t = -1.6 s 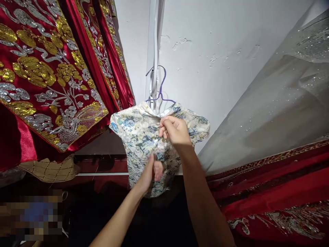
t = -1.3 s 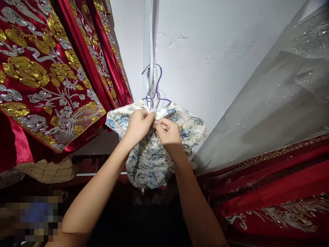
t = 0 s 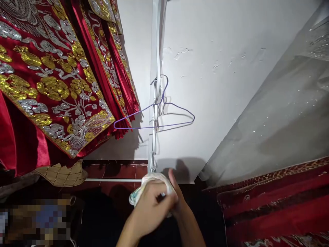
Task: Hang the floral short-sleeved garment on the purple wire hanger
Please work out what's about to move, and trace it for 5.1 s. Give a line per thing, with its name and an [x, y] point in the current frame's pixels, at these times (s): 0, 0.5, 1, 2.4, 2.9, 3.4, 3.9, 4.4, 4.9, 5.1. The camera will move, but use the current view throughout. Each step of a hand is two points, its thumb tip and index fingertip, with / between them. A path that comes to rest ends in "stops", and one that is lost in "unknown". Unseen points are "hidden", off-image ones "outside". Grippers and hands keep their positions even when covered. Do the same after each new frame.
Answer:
floral short-sleeved garment: [153, 182] [168, 174] [160, 166] [157, 157] [170, 167] [139, 179] [157, 164] [163, 149] [156, 151] [154, 151]
purple wire hanger: [157, 112] [157, 112] [157, 112] [159, 108] [150, 120] [121, 133] [156, 111] [154, 115] stops
left hand: [175, 192]/[170, 206] [147, 194]/[145, 200] [117, 166]/[120, 164] [123, 118]/[125, 121] [141, 110]/[154, 116] [117, 134]/[112, 128] [153, 165]/[155, 159] [159, 181]/[163, 184] [164, 183]/[159, 183] [164, 183]/[162, 189]
right hand: [165, 170]/[149, 188] [173, 138]/[173, 139] [182, 139]/[186, 143] [213, 122]/[201, 127] [214, 202]/[194, 176] [174, 144]/[170, 147] [208, 123]/[202, 124] [170, 186]/[172, 182] [162, 186]/[162, 194] [165, 185]/[166, 195]

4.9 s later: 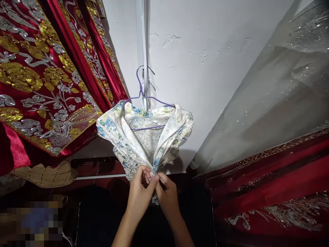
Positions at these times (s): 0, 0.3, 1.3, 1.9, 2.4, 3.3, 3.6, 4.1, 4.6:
floral short-sleeved garment: [147, 144] [146, 144] [153, 143] [145, 136] [154, 149] [153, 186] [159, 187] [130, 171] [146, 155]
left hand: [155, 174]/[151, 175] [155, 174]/[154, 180] [145, 114]/[148, 121] [153, 145]/[148, 153] [122, 112]/[121, 106] [147, 182]/[151, 164] [149, 184]/[148, 187] [116, 162]/[104, 173] [109, 136]/[105, 143]
right hand: [154, 177]/[154, 184] [156, 176]/[158, 185] [165, 163]/[163, 161] [181, 96]/[178, 99] [192, 137]/[188, 135] [150, 146]/[145, 169] [155, 181]/[153, 177] [160, 128]/[157, 127] [170, 125]/[177, 133]

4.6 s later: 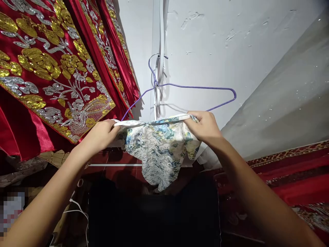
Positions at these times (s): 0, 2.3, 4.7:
floral short-sleeved garment: [158, 148] [157, 164] [158, 143]
purple wire hanger: [164, 95] [110, 111] [167, 89]
left hand: [122, 128]/[117, 134] [124, 96]/[125, 109] [117, 121]/[109, 114]
right hand: [185, 118]/[192, 126] [208, 173]/[171, 149] [192, 125]/[202, 104]

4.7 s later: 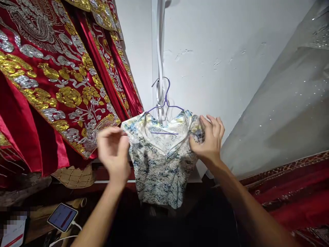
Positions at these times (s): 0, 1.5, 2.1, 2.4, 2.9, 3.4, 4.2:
floral short-sleeved garment: [162, 156] [164, 153] [168, 149] [169, 155] [164, 151] [158, 151] [162, 189]
left hand: [126, 138]/[119, 132] [172, 177]/[171, 176] [176, 180]/[174, 180] [161, 145]/[160, 135] [168, 124]/[168, 126] unknown
right hand: [193, 137]/[200, 119] [173, 159]/[172, 168] [178, 112]/[173, 121] [173, 128]/[170, 137] [168, 127]/[167, 135] [167, 166]/[166, 177] [163, 173]/[152, 179]

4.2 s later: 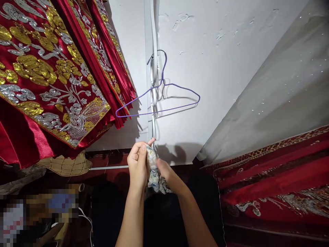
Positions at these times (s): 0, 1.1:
floral short-sleeved garment: [156, 172] [149, 153]
left hand: [146, 145]/[148, 148] [120, 154]/[113, 161]
right hand: [157, 157]/[146, 163] [168, 120]/[169, 124]

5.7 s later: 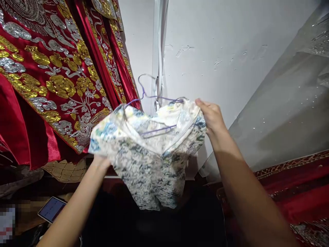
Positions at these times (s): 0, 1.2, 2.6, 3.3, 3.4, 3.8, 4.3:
floral short-sleeved garment: [154, 154] [142, 151] [152, 147] [152, 146] [154, 149] [153, 147] [146, 147]
purple wire hanger: [148, 104] [155, 101] stops
right hand: [196, 98]/[194, 108] [154, 163]/[155, 176] [159, 175]/[158, 176] [165, 120]/[165, 123] [165, 121]/[165, 124] [159, 121]/[156, 121] [142, 165]/[139, 165]

